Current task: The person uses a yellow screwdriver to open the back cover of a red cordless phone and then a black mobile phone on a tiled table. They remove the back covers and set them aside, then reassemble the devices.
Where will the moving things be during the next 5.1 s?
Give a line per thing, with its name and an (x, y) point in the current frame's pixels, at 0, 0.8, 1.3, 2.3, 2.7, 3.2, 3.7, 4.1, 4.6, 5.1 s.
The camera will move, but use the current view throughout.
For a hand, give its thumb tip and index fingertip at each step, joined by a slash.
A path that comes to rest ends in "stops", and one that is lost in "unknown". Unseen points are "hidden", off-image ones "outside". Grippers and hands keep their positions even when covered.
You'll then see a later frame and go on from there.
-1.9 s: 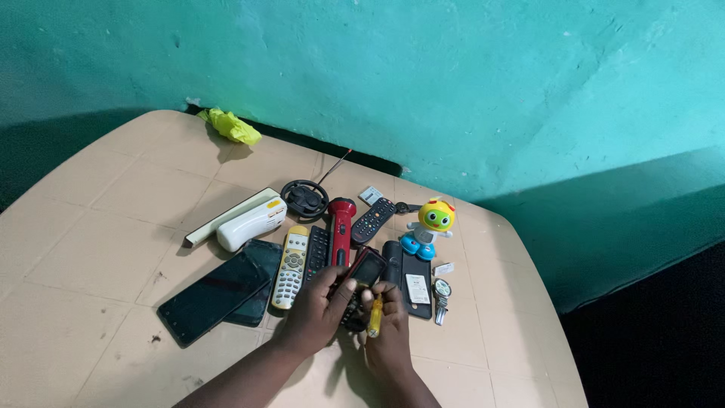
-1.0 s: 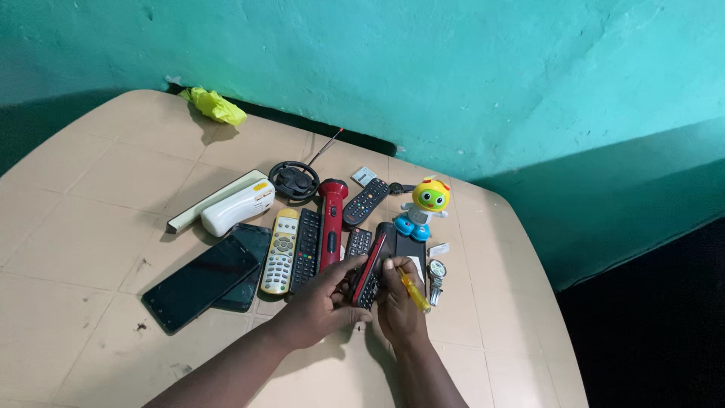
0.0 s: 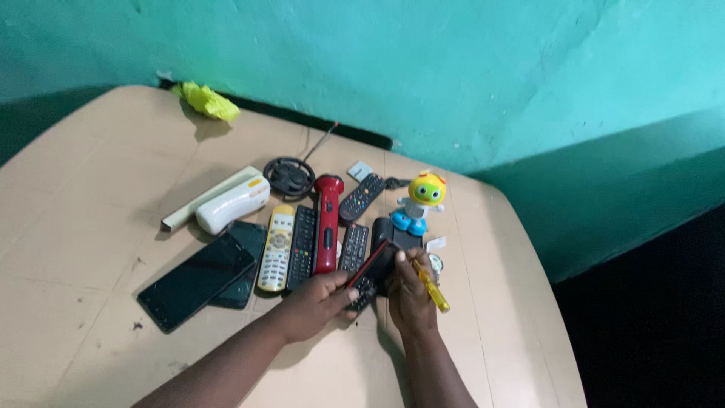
black and red keypad phone: (372, 275) (374, 272) (367, 276) (366, 265) (360, 287) (358, 287) (357, 264) (363, 257) (361, 250) (353, 246)
yellow screwdriver: (431, 287) (435, 286) (429, 287) (421, 287) (413, 293) (411, 292) (402, 292) (410, 286) (413, 286) (408, 294)
left hand: (360, 292)/(369, 291) (367, 296)/(374, 286) (367, 299)/(361, 294) (357, 299)/(358, 274) (355, 275)/(353, 292) (356, 277)/(344, 290) (358, 294)/(363, 274) (354, 294)/(358, 264) (353, 287)/(359, 264) (351, 286)/(350, 260)
right hand: (403, 251)/(408, 254) (408, 253)/(413, 253) (396, 259)/(403, 257) (394, 251)/(383, 255) (381, 261)/(368, 261) (381, 257)/(365, 270) (374, 263)/(365, 262) (380, 259)/(363, 268) (380, 261)/(364, 260) (374, 265)/(358, 259)

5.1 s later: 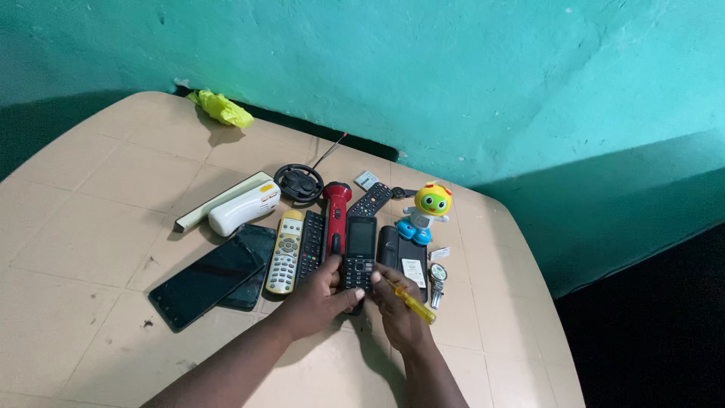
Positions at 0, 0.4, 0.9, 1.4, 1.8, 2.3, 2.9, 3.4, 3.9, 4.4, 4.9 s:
yellow screwdriver: (412, 303) (431, 304) (415, 306) (408, 311) (406, 310) (407, 312) (405, 310) (399, 311) (392, 317) stops
left hand: (356, 293)/(356, 268) (353, 289)/(355, 261) (351, 284)/(354, 257) stops
right hand: (379, 273)/(364, 266) (394, 273)/(392, 274) (394, 279)/(377, 274) (382, 290)/(377, 290) (382, 290)/(375, 289) (383, 290)/(376, 289) (382, 288)/(375, 291) (376, 289)/(370, 294) (367, 294)/(362, 296) (363, 296)/(360, 298) (370, 290)/(364, 291)

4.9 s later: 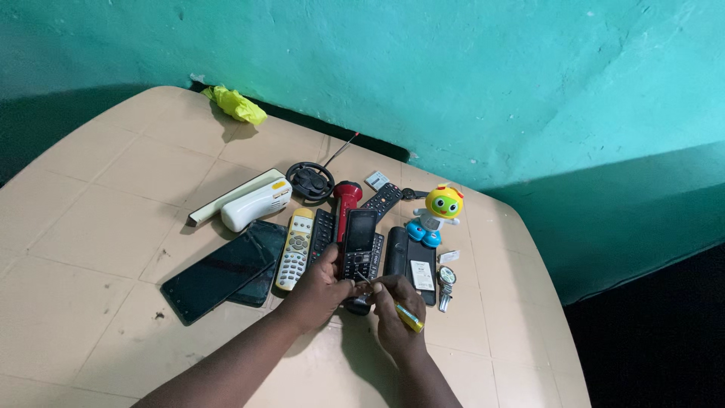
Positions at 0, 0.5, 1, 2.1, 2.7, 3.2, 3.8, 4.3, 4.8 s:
black and red keypad phone: (359, 245) (361, 248) (358, 245) (446, 259) (479, 281) (483, 288) stops
yellow screwdriver: (400, 311) (406, 312) (424, 310) (474, 288) (498, 291) (458, 279) (414, 271) (397, 296) (387, 295)
silver wristwatch: (446, 281) (446, 281) (446, 281) (446, 281) (446, 281) (449, 271) (436, 270) (424, 269) (424, 269)
black rectangular remote with white labels: (376, 258) (376, 258) (376, 258) (376, 258) (376, 258) (379, 258) (364, 260) (363, 259) (360, 254)
slim plain black remote: (395, 257) (395, 257) (395, 257) (395, 257) (395, 257) (395, 257) (378, 262) (381, 252) (378, 242)
flat black phone cover: (421, 256) (421, 256) (421, 256) (421, 256) (421, 256) (421, 256) (399, 248) stops
white phone battery: (421, 274) (421, 274) (421, 274) (421, 274) (421, 274) (421, 274) (400, 264) stops
left hand: (354, 285)/(363, 251) (359, 287)/(366, 250) (355, 285)/(363, 253) (369, 294)/(371, 266) (360, 277)/(363, 265) (373, 299)/(375, 278) (362, 315)/(360, 271) (360, 317)/(361, 263) (358, 287)/(353, 244)
right hand: (379, 287)/(373, 287) (382, 286)/(376, 288) (399, 283)/(393, 284) (459, 261)/(447, 266) (491, 277)/(489, 287) (453, 261)/(466, 255) (397, 262)/(419, 247) (377, 268)/(379, 259) (366, 274)/(363, 259)

